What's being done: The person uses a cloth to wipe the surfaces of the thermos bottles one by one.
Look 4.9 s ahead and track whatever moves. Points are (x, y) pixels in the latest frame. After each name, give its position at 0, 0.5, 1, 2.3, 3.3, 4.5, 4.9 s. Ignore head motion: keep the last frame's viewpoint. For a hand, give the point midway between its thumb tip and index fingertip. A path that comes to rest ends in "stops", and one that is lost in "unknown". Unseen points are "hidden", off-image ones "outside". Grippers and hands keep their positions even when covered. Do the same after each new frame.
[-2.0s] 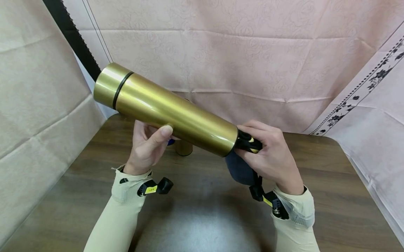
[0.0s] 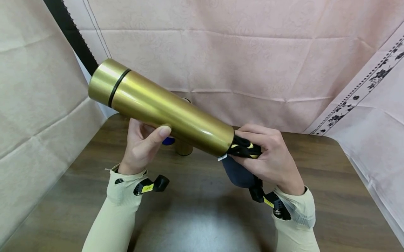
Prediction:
gold thermos bottle: (161, 109) (162, 110) (160, 108) (164, 110) (170, 113) (193, 126) (199, 130)
gray and yellow cloth: (241, 160) (244, 158) (244, 153) (245, 150) (240, 151) (244, 152) (245, 151)
left hand: (165, 119) (165, 118) (162, 118) (170, 114) (176, 114) (198, 129) (204, 131)
right hand: (229, 146) (231, 144) (234, 141) (237, 137) (232, 140) (235, 140) (236, 139)

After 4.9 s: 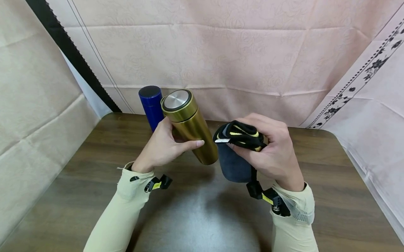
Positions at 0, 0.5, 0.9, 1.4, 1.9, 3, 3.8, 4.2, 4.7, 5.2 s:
gold thermos bottle: (191, 128) (199, 134) (201, 135) (203, 138) (202, 140) (209, 137) (212, 145) (214, 153) stops
gray and yellow cloth: (237, 149) (235, 149) (235, 150) (232, 150) (226, 154) (225, 155) (229, 154) (232, 152) (240, 145) (244, 143)
left hand: (196, 129) (204, 136) (206, 138) (208, 141) (209, 144) (213, 149) (218, 153) (220, 157) (190, 117) (169, 108)
right hand: (228, 137) (226, 137) (225, 138) (220, 139) (215, 143) (215, 145) (217, 143) (222, 140) (236, 126) (245, 122)

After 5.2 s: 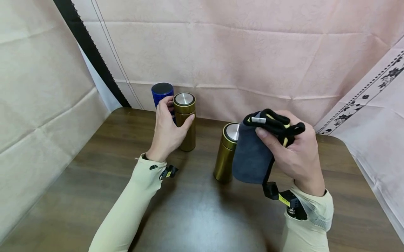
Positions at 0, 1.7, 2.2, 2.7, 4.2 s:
gold thermos bottle: (227, 153) (286, 106) hidden hidden (299, 126)
gold thermos bottle: (186, 122) (186, 122) (186, 122) (186, 122) (218, 143)
gray and yellow cloth: (257, 144) (267, 144) (268, 142) (279, 138) (259, 142)
left hand: (181, 106) (273, 125) unknown
right hand: (259, 124) (273, 122) (273, 121) (287, 116) (255, 122)

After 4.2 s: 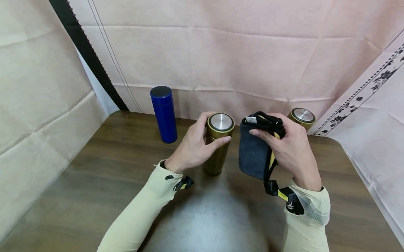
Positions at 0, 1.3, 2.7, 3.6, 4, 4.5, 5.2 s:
gold thermos bottle: (217, 145) (220, 152) (222, 151) (223, 151) (223, 151) (224, 144) (224, 149)
gray and yellow cloth: (258, 144) (242, 150) (230, 170) (224, 185) (228, 172) (228, 158) (221, 171)
right hand: (253, 124) (242, 147) (228, 170) (225, 183) (231, 170) (222, 156) (213, 171)

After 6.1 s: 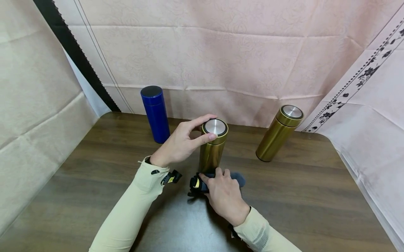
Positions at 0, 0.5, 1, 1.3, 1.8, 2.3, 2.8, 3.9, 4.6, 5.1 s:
gray and yellow cloth: (205, 183) (207, 181) (215, 161) (215, 160) (207, 171) (205, 185) (204, 181) (235, 145) (228, 168) (224, 183)
right hand: (201, 185) (205, 177) (204, 158) (201, 159) (196, 173) (198, 184) (203, 182) (236, 128) (224, 153) (222, 160)

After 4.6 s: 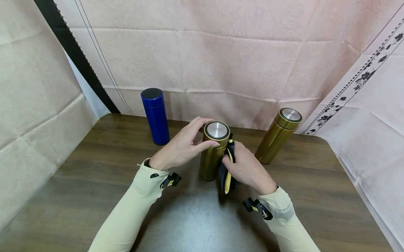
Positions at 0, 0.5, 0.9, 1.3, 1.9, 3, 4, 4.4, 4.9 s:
gray and yellow cloth: (228, 170) (224, 185) (227, 174) (232, 140) (227, 159) (227, 158) (227, 154) (225, 159) (229, 151)
right hand: (224, 155) (221, 162) (223, 155) (230, 134) (222, 146) (223, 145) (220, 144) (219, 144) (222, 143)

